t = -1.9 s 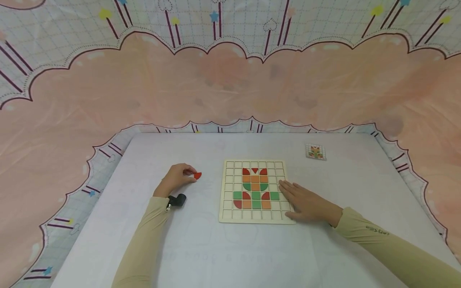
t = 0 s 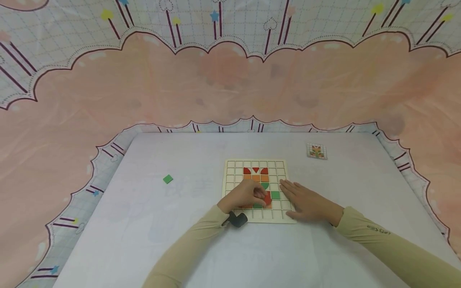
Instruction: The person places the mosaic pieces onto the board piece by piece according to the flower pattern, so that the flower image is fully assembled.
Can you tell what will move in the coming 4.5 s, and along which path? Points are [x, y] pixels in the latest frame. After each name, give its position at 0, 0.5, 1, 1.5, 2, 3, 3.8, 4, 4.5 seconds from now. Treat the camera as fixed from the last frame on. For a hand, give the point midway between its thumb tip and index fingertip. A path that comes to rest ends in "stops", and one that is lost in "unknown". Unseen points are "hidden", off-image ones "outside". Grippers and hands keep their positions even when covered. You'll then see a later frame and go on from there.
red quarter-circle mosaic piece: [267, 199] [275, 204] stops
left hand: [262, 201] [270, 206] [269, 207] [271, 205] [270, 205] [270, 205] [240, 185] [220, 176] [176, 170]

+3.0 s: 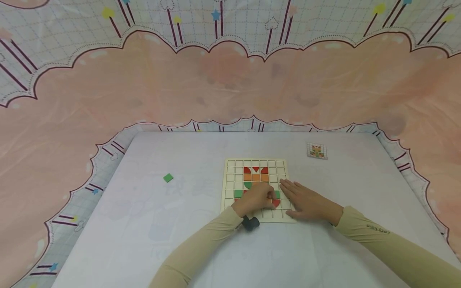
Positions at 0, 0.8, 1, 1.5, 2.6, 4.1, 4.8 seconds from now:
green square mosaic piece: [169, 178] [169, 178] [169, 178] [169, 178] [168, 178] [225, 187] hidden
left hand: [270, 204] [240, 184] [220, 175] [176, 169] [163, 179] [220, 188] unknown

